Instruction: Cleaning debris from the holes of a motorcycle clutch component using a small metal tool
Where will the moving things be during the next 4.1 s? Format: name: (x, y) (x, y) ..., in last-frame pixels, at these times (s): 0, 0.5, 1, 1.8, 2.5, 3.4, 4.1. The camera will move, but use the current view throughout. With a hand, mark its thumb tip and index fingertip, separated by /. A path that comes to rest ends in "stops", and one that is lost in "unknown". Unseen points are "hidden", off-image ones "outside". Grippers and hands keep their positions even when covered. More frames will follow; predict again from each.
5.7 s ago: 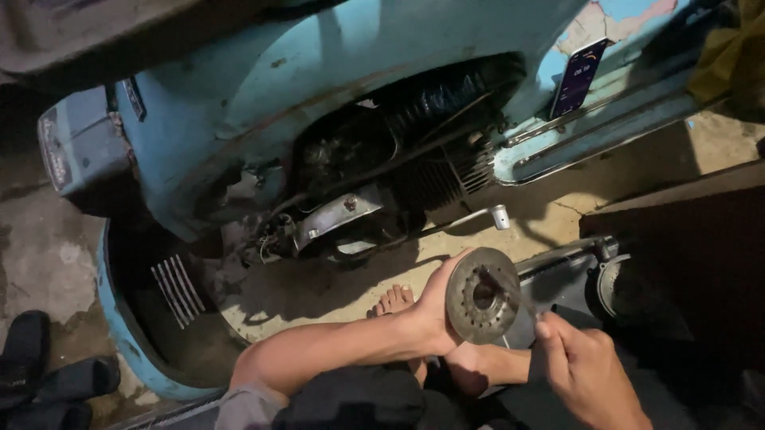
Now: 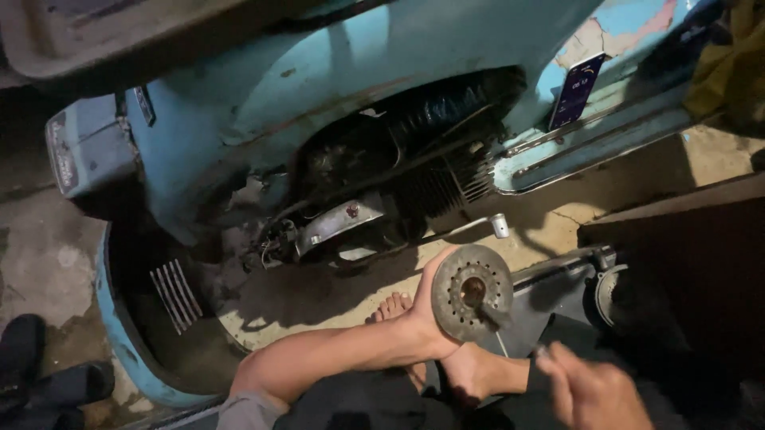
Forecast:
small metal cleaning brush: (516, 333) (522, 293) (514, 278) (517, 290) (508, 290) (487, 321) (504, 283)
right hand: (565, 367)/(554, 355) (550, 329)/(550, 333) (542, 333)/(532, 330) (538, 342)/(523, 331) (530, 322)/(523, 324) (518, 344)/(508, 328) (530, 335)/(517, 329)

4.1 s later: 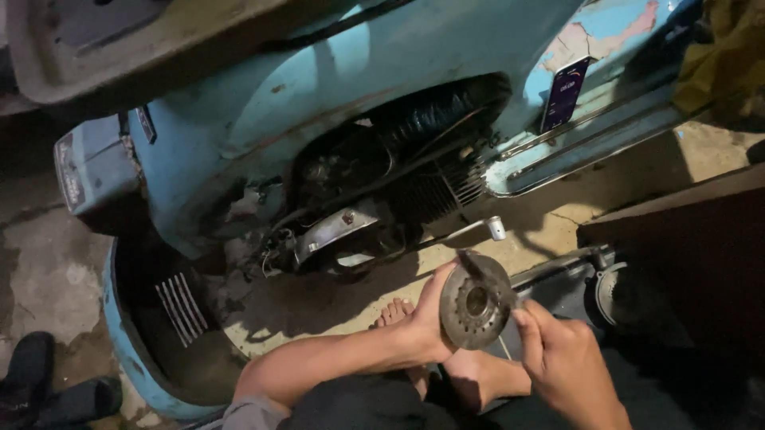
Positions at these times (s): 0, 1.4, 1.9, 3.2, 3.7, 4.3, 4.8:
small metal cleaning brush: (497, 288) (483, 329) (476, 330) (492, 323) (491, 316) (508, 289) (508, 288)
left hand: (466, 259)/(480, 271) (466, 263)/(479, 273) (467, 261)/(481, 272) (469, 275)/(484, 273) (473, 287)/(489, 273) (469, 271)/(490, 274) (475, 282)/(493, 277)
right hand: (524, 339)/(511, 333) (533, 359)/(516, 352) (524, 364)/(509, 357) (530, 350)/(519, 344) (535, 346)/(526, 337) (541, 344)/(522, 334) (535, 336)/(528, 339)

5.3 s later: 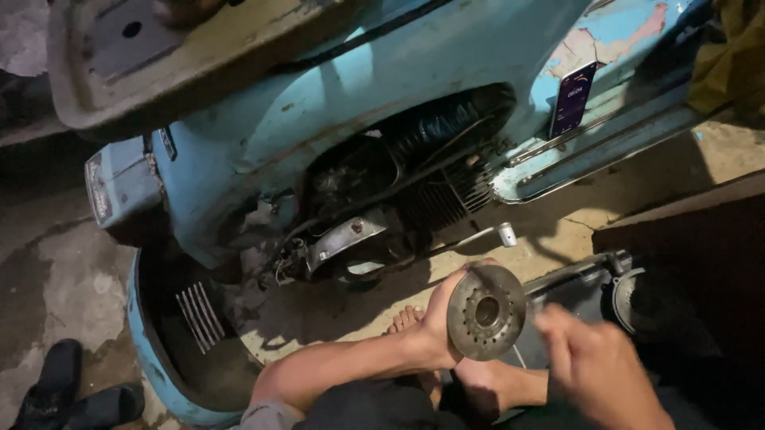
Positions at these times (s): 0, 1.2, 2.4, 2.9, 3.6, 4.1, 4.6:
round perforated metal clutch plate: (486, 312) (479, 307) (480, 307) (481, 306) (482, 308) (483, 310) (471, 302)
small metal cleaning brush: (518, 299) (507, 331) (524, 323) (525, 318) (531, 325) (529, 320) (530, 327)
left hand: (486, 289)/(499, 277) (473, 265)/(493, 270) (479, 269)/(495, 276) (479, 268)/(495, 276) (484, 270)/(500, 279) (482, 269)/(498, 280) (485, 292)/(489, 273)
right hand: (541, 333)/(539, 341) (549, 365)/(538, 359) (558, 353)/(568, 368) (558, 354)/(562, 360) (565, 350)/(570, 362) (557, 351)/(564, 361) (552, 358)/(545, 361)

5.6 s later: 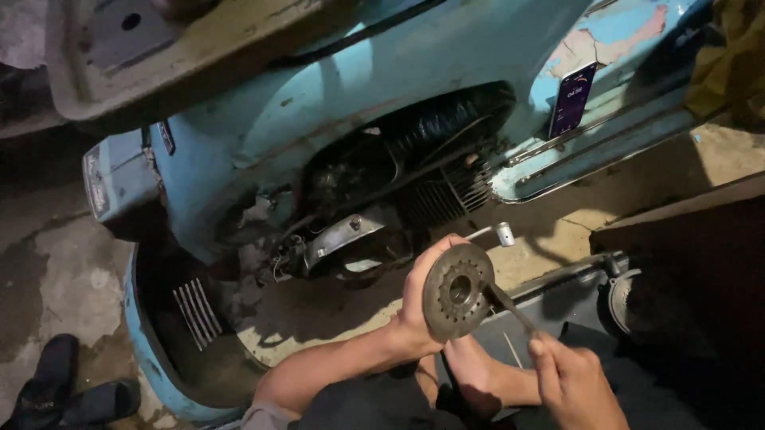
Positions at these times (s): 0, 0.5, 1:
right hand: (539, 365)/(532, 372) (548, 367)/(531, 355) (544, 364)/(532, 360)

